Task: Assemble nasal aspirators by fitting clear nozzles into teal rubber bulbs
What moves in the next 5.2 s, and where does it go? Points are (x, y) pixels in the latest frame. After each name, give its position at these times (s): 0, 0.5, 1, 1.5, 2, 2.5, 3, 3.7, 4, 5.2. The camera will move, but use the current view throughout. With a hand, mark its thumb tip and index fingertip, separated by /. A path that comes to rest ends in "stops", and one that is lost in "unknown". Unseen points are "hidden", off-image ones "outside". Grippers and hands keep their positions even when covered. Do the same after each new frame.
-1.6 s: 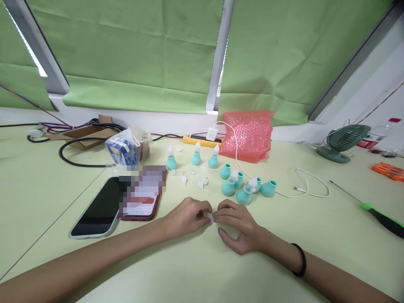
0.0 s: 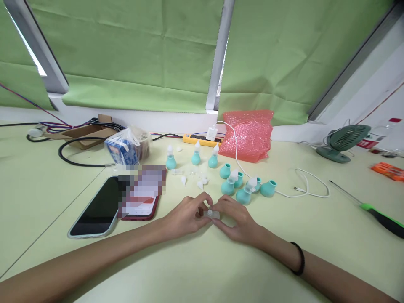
teal rubber bulb: (267, 189) (267, 189) (267, 189) (267, 189) (267, 191) (279, 203) (220, 226) (215, 224) (218, 223) (234, 219)
clear plastic nozzle: (212, 215) (212, 217) (212, 217) (213, 217) (212, 217) (206, 195) (209, 198) (206, 197) (205, 192) (215, 208)
left hand: (209, 219)/(212, 210) (209, 222)/(214, 212) (207, 220)/(210, 219) (208, 220)/(211, 217) (207, 221)/(211, 217) (204, 200)/(207, 193) (206, 203)/(208, 195) (204, 200)/(209, 195) (206, 196)/(208, 189) (214, 210)/(215, 207)
right hand: (215, 219)/(210, 212) (213, 222)/(208, 216) (240, 206)/(241, 206) (261, 166)/(263, 168) (254, 171)/(259, 182) (300, 184)/(277, 190) (216, 225)/(221, 214) (210, 232)/(214, 219) (212, 229)/(215, 211) (228, 215)/(221, 209)

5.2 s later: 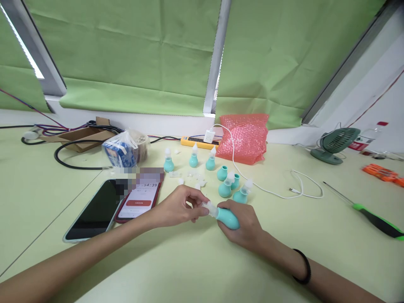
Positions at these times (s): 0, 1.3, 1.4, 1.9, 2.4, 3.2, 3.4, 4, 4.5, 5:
clear plastic nozzle: (211, 210) (215, 217) (215, 217) (210, 222) (211, 220) (214, 213) stops
white silicone tip: (181, 181) (181, 181) (181, 181) hidden hidden (203, 205) (203, 206) (204, 208) (207, 208) (208, 211)
left hand: (210, 212)/(211, 209) (211, 222)/(221, 224) (212, 222)/(220, 225) (182, 188)/(199, 178) (173, 184)/(177, 190) (201, 210)/(206, 203) (202, 209)/(207, 203) (202, 213)/(206, 207) (206, 212)/(211, 209) (206, 214)/(212, 215)
right hand: (224, 216)/(218, 210) (223, 221)/(217, 217) (224, 221)/(217, 217) (221, 226)/(213, 221) (217, 227)/(214, 219) (218, 220)/(217, 216) stops

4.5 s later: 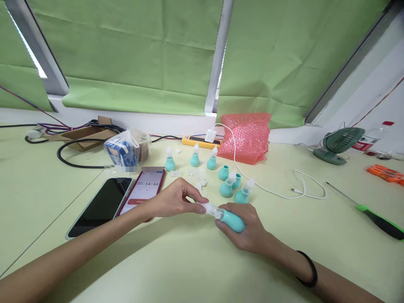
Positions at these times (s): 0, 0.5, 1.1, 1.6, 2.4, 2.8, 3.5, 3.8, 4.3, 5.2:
teal rubber bulb: (233, 221) (232, 222) (231, 221) (235, 216) (238, 234) (279, 168) (249, 177) stops
clear plastic nozzle: (217, 213) (216, 215) (216, 214) (220, 207) (246, 219) (290, 156) (253, 170) stops
white silicone tip: (208, 208) (209, 210) (209, 210) (211, 202) (248, 205) (295, 146) (256, 165) stops
teal rubber bulb: hidden hidden hidden hidden hidden (207, 204) (181, 181) stops
left hand: (207, 212)/(212, 209) (207, 214)/(213, 215) (207, 214)/(215, 216) (208, 191)/(215, 192) (227, 268)/(243, 249) (208, 216)/(213, 213) (184, 182)/(190, 172) (199, 187)/(208, 185) (196, 174)/(200, 180) (201, 224)/(203, 217)
right hand: (219, 222)/(218, 218) (218, 223)/(217, 218) (218, 223)/(218, 218) (223, 217)/(219, 210) (246, 231)/(230, 224) (278, 162)/(279, 160) (247, 173)/(254, 165) (257, 169)/(270, 162) (216, 218)/(207, 216) (215, 202)/(208, 200)

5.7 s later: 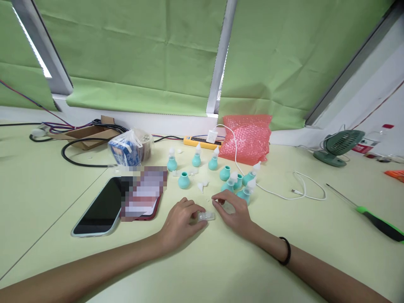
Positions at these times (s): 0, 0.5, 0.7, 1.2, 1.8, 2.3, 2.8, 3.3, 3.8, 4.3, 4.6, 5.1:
clear plastic nozzle: (207, 216) (205, 216) (204, 216) (203, 215) (206, 215) (205, 216) (206, 216) (205, 216) (205, 216) (202, 208) (202, 206) (198, 203)
left hand: (204, 221)/(205, 216) (204, 219)/(205, 218) (205, 219)/(206, 217) (205, 219)/(206, 217) (205, 219)/(207, 216) (205, 219)/(207, 217) (205, 220)/(206, 218) (204, 218)/(207, 217) (204, 219)/(204, 217) (201, 211)/(208, 204) (202, 207)/(209, 200) (202, 207)/(204, 198)
right hand: (216, 202)/(213, 201) (212, 218)/(208, 213) (212, 219)/(207, 215) (211, 218)/(207, 217) (222, 218)/(209, 213) (217, 218)/(208, 217) (218, 216)/(209, 215) (216, 218)/(207, 215) (217, 215)/(209, 213) (249, 166)/(245, 166) (246, 170)/(241, 167) (240, 178)/(247, 178)

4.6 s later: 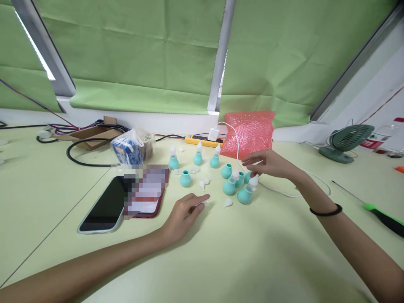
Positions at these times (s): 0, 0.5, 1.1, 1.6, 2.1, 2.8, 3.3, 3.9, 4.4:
teal rubber bulb: (241, 179) (243, 175) (201, 212) (200, 212) (195, 216) (194, 218) (199, 222) (200, 228) (203, 230)
clear plastic nozzle: (203, 204) (199, 201) (193, 194) (211, 206) (207, 216) (205, 218) (207, 222) (212, 229) hidden
left hand: (203, 204)/(210, 197) (203, 205)/(205, 196) (193, 202)/(197, 186) (210, 216)/(212, 196) (202, 220)/(204, 215) (201, 214)/(199, 220) (198, 219)/(199, 220) (208, 231)/(208, 233) (205, 229)/(209, 225)
right hand: (247, 168)/(242, 164) (242, 175)/(249, 176) (203, 216)/(205, 211) (212, 214)/(209, 204) (212, 216)/(208, 216) (204, 209)/(212, 218) (204, 215)/(209, 221) (207, 206)/(193, 209) (197, 208)/(188, 213)

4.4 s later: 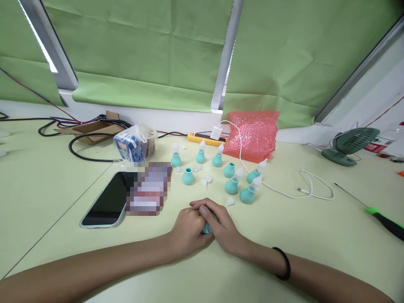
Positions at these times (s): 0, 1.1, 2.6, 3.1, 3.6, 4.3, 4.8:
teal rubber bulb: (206, 228) (206, 228) (197, 220) (196, 216) (195, 220) (194, 218) (192, 217)
clear plastic nozzle: hidden (219, 227) (212, 215) (209, 209) (209, 212) (205, 209) (204, 208)
white silicone tip: (230, 201) (230, 201) (227, 200) (223, 206) (218, 210) (212, 207) (210, 205)
left hand: (208, 227)/(211, 224) (221, 237)/(220, 226) (213, 222)/(207, 227) (213, 218)/(211, 224) (215, 218)/(209, 227) (210, 212)/(200, 229) (208, 212)/(199, 227)
right hand: (202, 206)/(192, 210) (205, 199)/(199, 211) (241, 204)/(233, 211) (229, 214)/(225, 207) (225, 215)/(225, 210) (216, 209)/(222, 204) (213, 209)/(221, 203)

